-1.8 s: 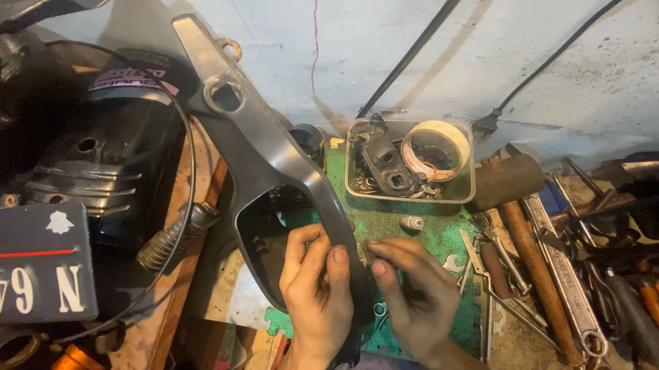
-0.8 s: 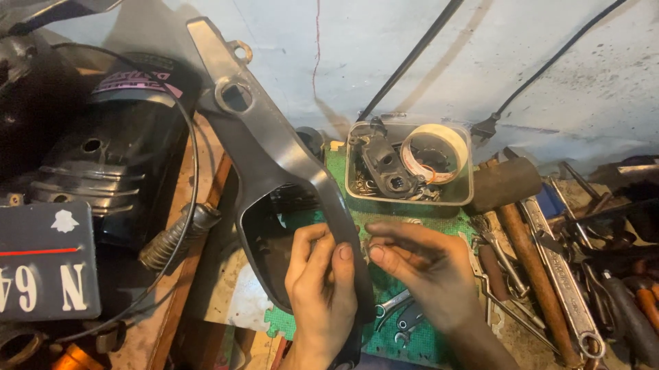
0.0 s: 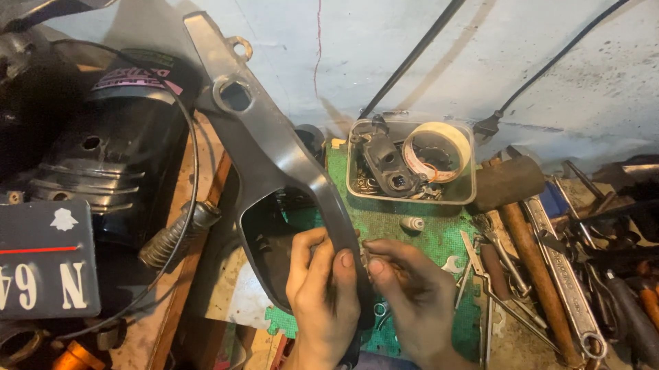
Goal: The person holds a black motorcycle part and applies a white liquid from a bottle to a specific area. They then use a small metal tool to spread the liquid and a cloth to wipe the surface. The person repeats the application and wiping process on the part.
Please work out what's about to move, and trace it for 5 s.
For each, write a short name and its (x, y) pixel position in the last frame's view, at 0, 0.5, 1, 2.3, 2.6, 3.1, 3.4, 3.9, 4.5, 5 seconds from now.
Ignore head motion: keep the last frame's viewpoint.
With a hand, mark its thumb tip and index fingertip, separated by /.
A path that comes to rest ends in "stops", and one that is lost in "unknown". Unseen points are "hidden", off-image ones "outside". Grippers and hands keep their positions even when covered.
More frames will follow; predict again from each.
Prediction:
black motorcycle headlight cowl: (283, 170) (284, 168) (283, 169) (288, 167) (295, 159) (292, 160) (292, 160) (292, 160) (305, 156) (348, 154)
left hand: (347, 252)/(347, 237) (347, 246)/(347, 232) (329, 246)/(359, 217) (358, 266)/(354, 248) (346, 266)/(337, 256) (329, 276)/(307, 253) (354, 288)/(316, 266) (357, 309)/(348, 296) (362, 249)/(389, 227) (405, 245)/(422, 235)
right hand: (371, 268)/(369, 246) (385, 255)/(376, 237) (372, 264)/(366, 263) (377, 260)/(373, 257) (382, 258)/(376, 254) (401, 265)/(400, 253) (378, 290)/(387, 276) (409, 277)/(416, 267) (392, 257)/(381, 250) (462, 282)/(462, 271)

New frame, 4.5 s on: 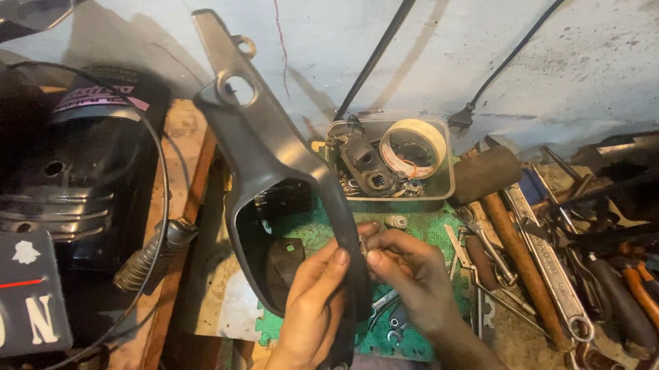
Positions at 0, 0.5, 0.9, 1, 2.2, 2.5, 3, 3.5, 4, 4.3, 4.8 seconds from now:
black motorcycle headlight cowl: (278, 164) (322, 160) (322, 155) (319, 157) (344, 159) stops
small white glue bottle: (396, 221) (396, 221) (396, 221) (396, 221) (448, 283) (443, 278) (449, 276) (451, 272) (450, 275) (448, 273) (453, 286)
left hand: (341, 253)/(367, 230) (385, 246)/(401, 235) (385, 242)/(406, 226) (383, 243)/(404, 225) (397, 233)/(419, 229) (398, 233)/(420, 228) (394, 235)/(409, 230) (396, 233)/(413, 226) (395, 234)/(410, 228) stops
right hand: (373, 259)/(363, 252) (445, 279)/(444, 268) (520, 283)/(535, 267) (492, 276)/(506, 252) (447, 292)/(462, 272) (439, 283)/(451, 268) (447, 278)/(459, 263) (450, 274)/(464, 255) (448, 276)/(461, 260) (452, 280)/(462, 263) (455, 292)/(465, 272)

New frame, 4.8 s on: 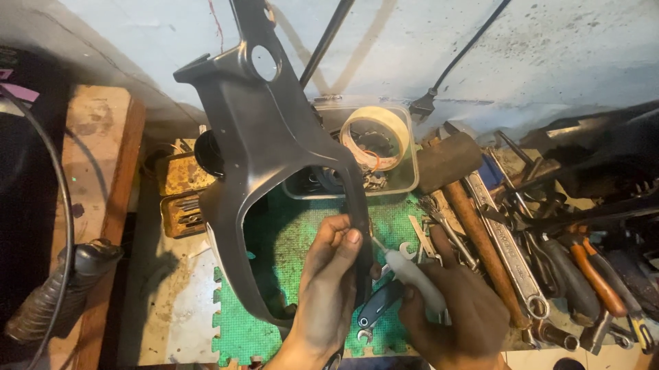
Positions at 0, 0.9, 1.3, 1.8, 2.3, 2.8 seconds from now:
black motorcycle headlight cowl: (285, 155) (284, 156) (280, 159) (195, 193) (183, 189) (190, 194)
small white glue bottle: (413, 277) (414, 275) (432, 271) (389, 225) (380, 227) (380, 227)
left hand: (352, 232)/(365, 225) (350, 232)/(363, 226) (348, 236)/(360, 229) (274, 276)/(296, 245) (266, 275)/(285, 249) (267, 276)/(282, 254)
right hand: (416, 284)/(424, 264) (414, 283)/(424, 260) (427, 281)/(439, 257) (387, 238)/(394, 217) (368, 295)/(366, 274) (339, 299)/(317, 267)

